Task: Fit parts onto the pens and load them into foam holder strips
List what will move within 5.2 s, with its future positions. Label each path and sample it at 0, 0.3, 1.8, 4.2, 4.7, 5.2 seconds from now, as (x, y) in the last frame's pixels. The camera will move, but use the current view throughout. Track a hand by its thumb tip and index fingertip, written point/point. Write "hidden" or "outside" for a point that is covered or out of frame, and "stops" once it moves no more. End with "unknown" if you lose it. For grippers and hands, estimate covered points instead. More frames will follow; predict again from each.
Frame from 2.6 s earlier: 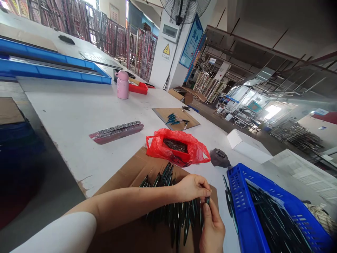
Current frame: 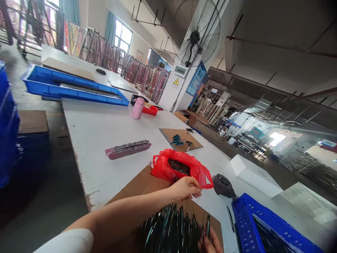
dark teal pen body: hidden (215, 235) (216, 246) hidden hidden hidden
left hand: (201, 191)/(199, 190) (210, 208)/(208, 205) (221, 233)/(219, 231) (192, 166)/(190, 166) (186, 164)/(183, 166) (201, 215)/(201, 215)

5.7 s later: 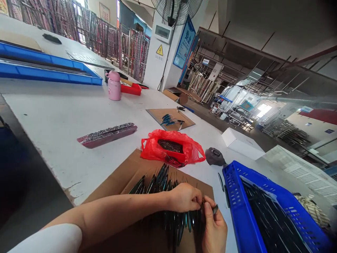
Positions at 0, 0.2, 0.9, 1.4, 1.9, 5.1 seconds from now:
dark teal pen body: (214, 211) (215, 209) (205, 208) (205, 209) (203, 207) hidden
dark teal pen body: (221, 182) (221, 182) (221, 182) (221, 182) (221, 182) (203, 198)
left hand: (198, 207)/(199, 207) (205, 198)/(203, 198) (211, 201)/(208, 203) (210, 204)/(207, 205) (208, 199)/(205, 199) (202, 174)/(199, 175)
right hand: (207, 205)/(205, 199) (209, 207)/(207, 198) (202, 209)/(201, 202) (201, 208)/(201, 201) (199, 204)/(197, 199) (202, 197)/(203, 189)

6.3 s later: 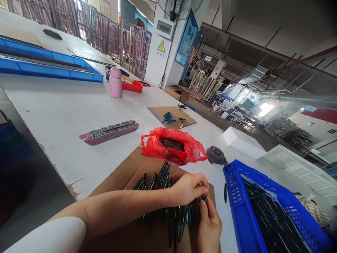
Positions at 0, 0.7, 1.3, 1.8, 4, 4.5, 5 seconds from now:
left hand: (206, 191)/(207, 191) (206, 190)/(206, 190) (206, 190)/(205, 190) (205, 191)/(205, 190) (189, 138)/(184, 141) (181, 140)/(180, 142) (201, 167)/(198, 166)

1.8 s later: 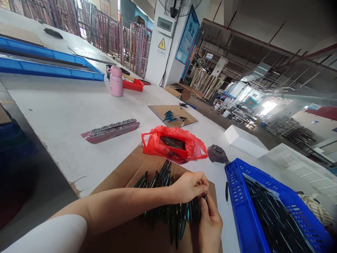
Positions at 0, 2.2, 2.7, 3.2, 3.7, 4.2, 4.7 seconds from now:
dark teal pen body: (227, 191) hidden hidden hidden (204, 195) (215, 197) (197, 196)
left hand: (206, 189)/(206, 189) (190, 137)/(185, 139) (182, 138)/(181, 140) (203, 166)/(199, 164) (208, 183)/(206, 181) (207, 174)/(203, 175) (209, 179)/(205, 179)

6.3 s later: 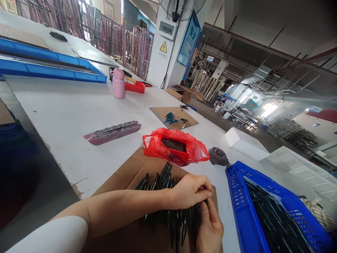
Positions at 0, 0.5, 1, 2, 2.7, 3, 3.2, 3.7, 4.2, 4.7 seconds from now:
dark teal pen body: (204, 202) (204, 201) (205, 201) (204, 202) (208, 204) (207, 210) (213, 221) stops
left hand: (209, 194)/(210, 195) (209, 190)/(206, 190) (211, 191)/(207, 190) (206, 196)/(208, 197) (198, 168)/(199, 167) (199, 167)/(200, 167) (200, 171)/(199, 169) (202, 167)/(199, 166) (195, 157)/(195, 158) (198, 163)/(200, 162)
right hand: (203, 203)/(205, 195) (204, 204)/(204, 196) (204, 204)/(205, 196) (203, 204)/(204, 198) (208, 201)/(211, 195) (211, 214)/(213, 198) outside/(250, 229) (262, 221)/(267, 217) (251, 198)/(255, 199) unknown

